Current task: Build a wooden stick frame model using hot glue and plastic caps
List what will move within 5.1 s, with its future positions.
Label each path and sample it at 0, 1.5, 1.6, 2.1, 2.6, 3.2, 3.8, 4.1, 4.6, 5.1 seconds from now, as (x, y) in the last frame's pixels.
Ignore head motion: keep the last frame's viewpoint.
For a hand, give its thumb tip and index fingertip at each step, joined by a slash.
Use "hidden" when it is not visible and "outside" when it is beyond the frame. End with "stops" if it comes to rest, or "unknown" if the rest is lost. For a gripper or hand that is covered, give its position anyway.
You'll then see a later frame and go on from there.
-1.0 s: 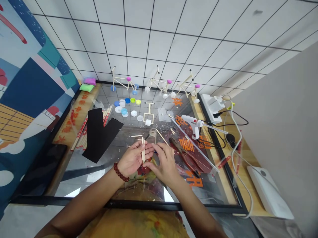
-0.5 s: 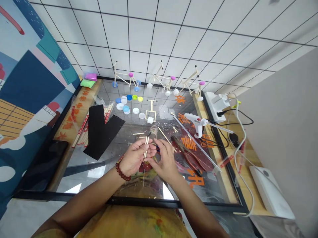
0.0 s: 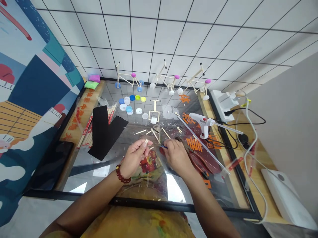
pair of short wooden sticks: (145, 145) (154, 156) (154, 156) (154, 156) (154, 154) (156, 157) (148, 152) (148, 153) (153, 151) (154, 152)
small blue-handled craft knife: (163, 147) (163, 154) (163, 155) (162, 155) (164, 154) (163, 156) (162, 161) (165, 156) (162, 151) (161, 151)
left hand: (147, 142)/(152, 144) (156, 154)/(159, 160) (156, 155)/(159, 161) (155, 156)/(156, 164) (155, 153)/(157, 160) (158, 156)/(160, 162) (150, 145)/(151, 144) (153, 149)/(153, 146) (157, 153)/(159, 154) (157, 154)/(160, 154)
right hand: (165, 148)/(164, 146) (164, 157)/(156, 151) (163, 158)/(155, 152) (165, 156)/(158, 157) (163, 157)/(157, 152) (163, 157)/(157, 155) (149, 166)/(155, 158) (154, 161)/(157, 151) (161, 154)/(157, 151) (161, 154)/(159, 153)

